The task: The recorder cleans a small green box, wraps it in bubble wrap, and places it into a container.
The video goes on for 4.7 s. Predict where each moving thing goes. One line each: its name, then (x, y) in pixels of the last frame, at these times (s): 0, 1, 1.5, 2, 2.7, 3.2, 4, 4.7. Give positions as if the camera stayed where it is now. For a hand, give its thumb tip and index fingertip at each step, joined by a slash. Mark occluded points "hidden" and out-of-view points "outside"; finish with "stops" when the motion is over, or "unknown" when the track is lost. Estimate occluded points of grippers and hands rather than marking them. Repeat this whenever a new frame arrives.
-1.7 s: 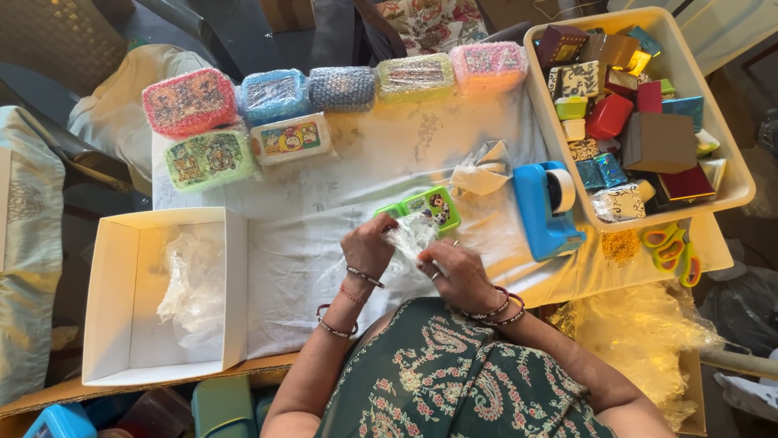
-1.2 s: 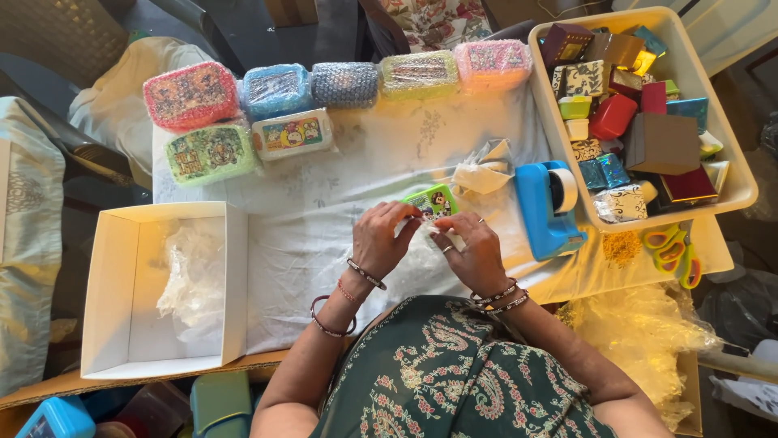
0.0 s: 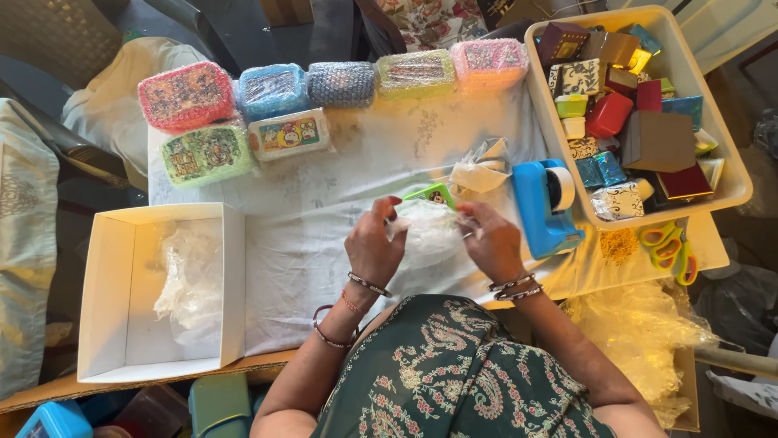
clear bubble wrap sheet: (428, 231) (430, 233) (418, 233) (414, 240) (407, 236) (426, 237) (417, 258) (395, 246)
left hand: (406, 227)/(400, 203) (431, 244)/(418, 243) (407, 234)/(409, 219) (404, 228)/(407, 225) (406, 223)/(397, 211) (412, 232)/(408, 212) (416, 237)/(407, 210) (379, 204)/(379, 203)
right hand: (457, 222)/(460, 209) (457, 224)/(445, 211) (431, 246)/(432, 231) (434, 242)/(437, 232) (419, 276)/(419, 246) (443, 231)/(441, 219) (440, 253)/(432, 255) (412, 277)/(416, 272)

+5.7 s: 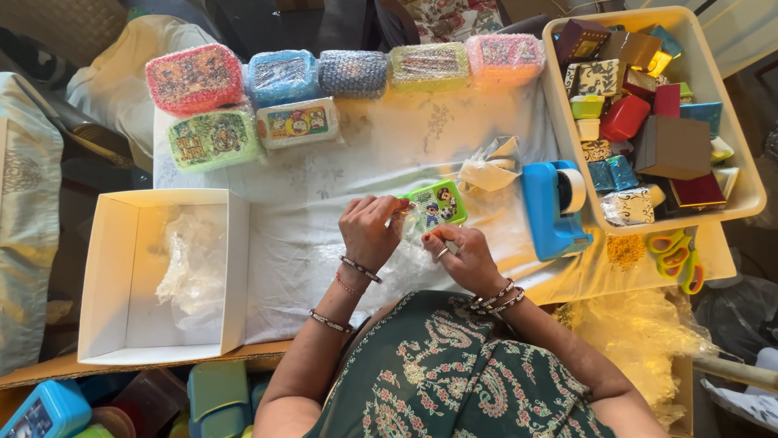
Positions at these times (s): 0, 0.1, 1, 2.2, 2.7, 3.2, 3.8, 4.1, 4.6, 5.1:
clear bubble wrap sheet: (410, 243) (410, 243) (423, 247) (442, 240) (442, 236) (457, 243) (479, 250) (458, 249) (458, 239) (455, 236)
left hand: (400, 209)/(404, 210) (398, 208)/(399, 207) (433, 222)/(422, 221) (445, 205)/(437, 207) (434, 197)/(429, 202) (461, 207)/(465, 227) (478, 224)/(477, 222) (460, 202)/(455, 213) (438, 188)/(442, 203) (443, 188)/(442, 198)
right hand: (426, 239)/(428, 244) (423, 243)/(428, 236) (436, 228)/(440, 213) (454, 213)/(450, 198) (452, 219)/(450, 209) (471, 209)/(463, 217) (499, 208)/(491, 228) (472, 231)/(470, 224) (468, 220)/(466, 214) (473, 210)/(473, 205)

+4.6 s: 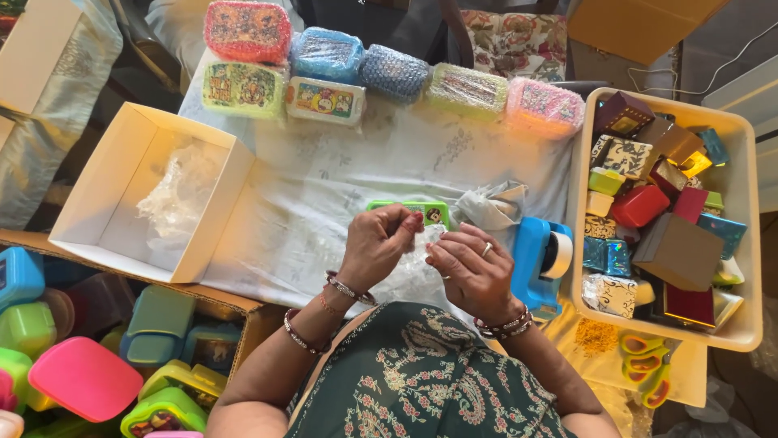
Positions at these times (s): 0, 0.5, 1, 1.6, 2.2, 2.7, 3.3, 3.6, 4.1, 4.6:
clear bubble wrap sheet: (416, 268) (416, 264) (342, 210) (363, 185) (382, 181) (380, 184) (373, 185) (372, 186) (385, 197) (402, 212)
green and orange handled scissors: (649, 347) (649, 347) (649, 347) (649, 347) (672, 352) (667, 345) (679, 384) outside (598, 277) (471, 276)
left hand: (418, 214)/(418, 229) (422, 215)/(420, 225) (339, 182)/(350, 194) (393, 207)/(400, 183) (395, 206)/(405, 177) (399, 208)/(404, 182) (399, 205)/(405, 180) (399, 204)/(406, 179) (409, 214)/(423, 196) (414, 250)/(432, 214)
right hand: (430, 254)/(429, 247) (441, 246)/(442, 242) (458, 237)/(453, 229) (764, 326)/(754, 322) (673, 352)/(692, 360) (651, 346)/(671, 356) (675, 374)/(689, 382) (758, 390)/(757, 393) (594, 285)/(583, 258) (488, 312)/(459, 278)

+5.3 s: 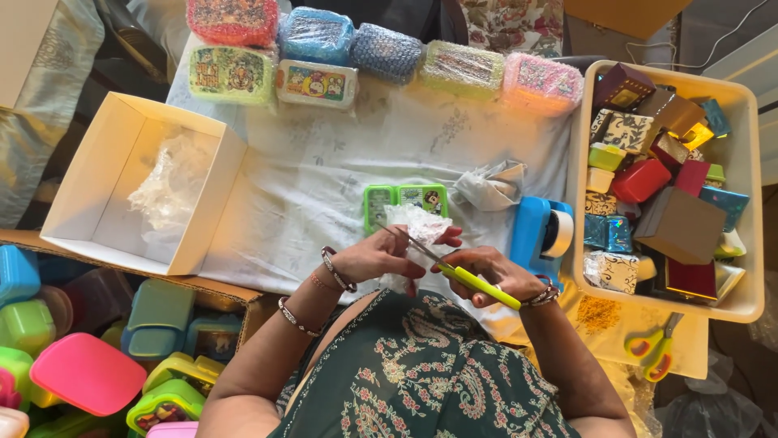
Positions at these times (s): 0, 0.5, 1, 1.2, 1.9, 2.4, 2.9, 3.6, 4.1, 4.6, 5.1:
clear bubble wrap sheet: (411, 234) (418, 217) (372, 217) (371, 217) (377, 211) (388, 213) (327, 178) (333, 184) (415, 256) (433, 232) (416, 234)
green and orange handled scissors: (447, 266) (461, 246) (450, 253) (443, 254) (438, 250) (438, 232) (433, 258) (476, 247) (476, 271) stops
left hand: (417, 274)/(446, 238) (407, 239)/(414, 198) (424, 235)/(420, 249) (421, 229)/(420, 245) (413, 219)/(421, 233) (424, 225)/(425, 244) (369, 192)/(370, 189) (375, 187)/(380, 166) (420, 231)/(441, 225) (383, 204)/(385, 187) (404, 206)/(404, 207)
right hand: (477, 303)/(439, 268) (497, 281)/(441, 258) (484, 288)/(433, 264) (471, 289)/(428, 264) (458, 291)/(419, 257) (480, 271)/(423, 258) (444, 297)/(425, 271) (471, 279)/(484, 265) (432, 267)/(432, 238) (475, 208)/(475, 195) (452, 251)/(449, 210)

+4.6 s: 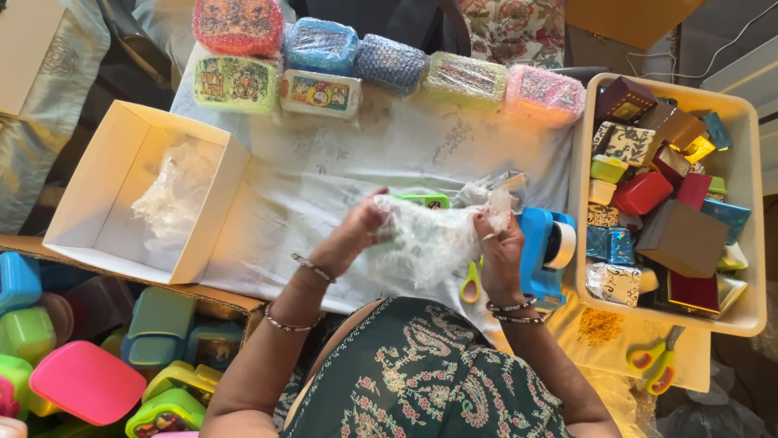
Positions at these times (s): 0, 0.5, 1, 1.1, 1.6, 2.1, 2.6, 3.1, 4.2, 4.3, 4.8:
clear bubble wrap sheet: (435, 237) (418, 240) (342, 188) (340, 186) (381, 206) (400, 212) (416, 214) (394, 215) (404, 232) (401, 231) (414, 220)
green and orange handled scissors: (474, 270) (474, 270) (474, 270) (480, 254) (483, 271) stops
left hand: (385, 210)/(388, 193) (406, 211)/(406, 213) (358, 186)/(360, 187) (358, 185)/(364, 185) (414, 236)/(410, 211) (426, 248)/(431, 222) (407, 231)/(408, 203) (402, 232)/(408, 226) (344, 203)/(345, 184) (327, 201)/(332, 170) (387, 239)/(382, 210)
right hand: (477, 215)/(477, 201) (453, 257)/(451, 216) (462, 257)/(470, 240) (469, 267)/(471, 246) (416, 263)/(425, 221) (430, 241)/(430, 225) (454, 224)/(448, 226) (434, 241)/(431, 225) (454, 227)/(450, 210) (457, 227)/(450, 212) (465, 214)/(453, 202)

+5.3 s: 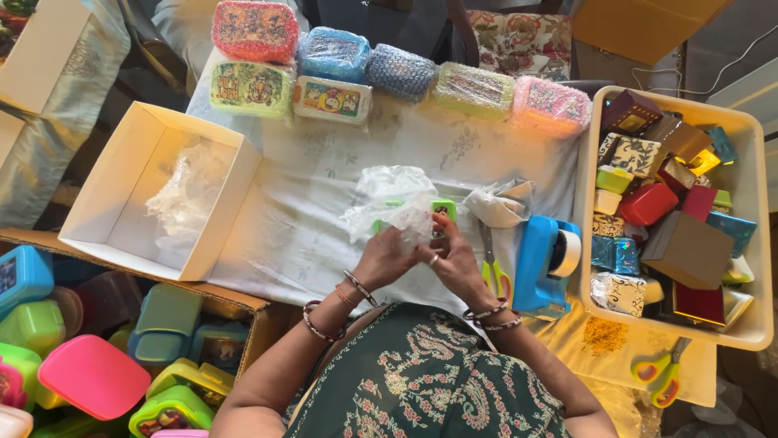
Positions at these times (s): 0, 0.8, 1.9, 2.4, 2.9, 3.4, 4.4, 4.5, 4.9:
clear bubble wrap sheet: (393, 207) (423, 222) (439, 249) (409, 242) (412, 229) (377, 236) (313, 225) stops
green and orange handled scissors: (491, 263) (491, 263) (491, 263) (491, 263) (491, 263) (499, 276) (510, 292) (532, 293) (758, 367)
left hand: (427, 251)/(422, 242) (354, 225)/(348, 197) (427, 261)/(436, 203) (366, 185)/(376, 198) (347, 172)/(356, 180) (432, 263)/(425, 214) (374, 249)/(364, 223) (374, 249)/(369, 221) (375, 250)/(364, 227)
right hand: (421, 244)/(426, 216) (506, 209)/(485, 200) (490, 217)/(471, 212) (502, 219)/(490, 214) (509, 204)/(506, 205) (469, 218)/(463, 220) (488, 283)/(495, 270) (507, 285)/(510, 274) (739, 356)/(772, 366)

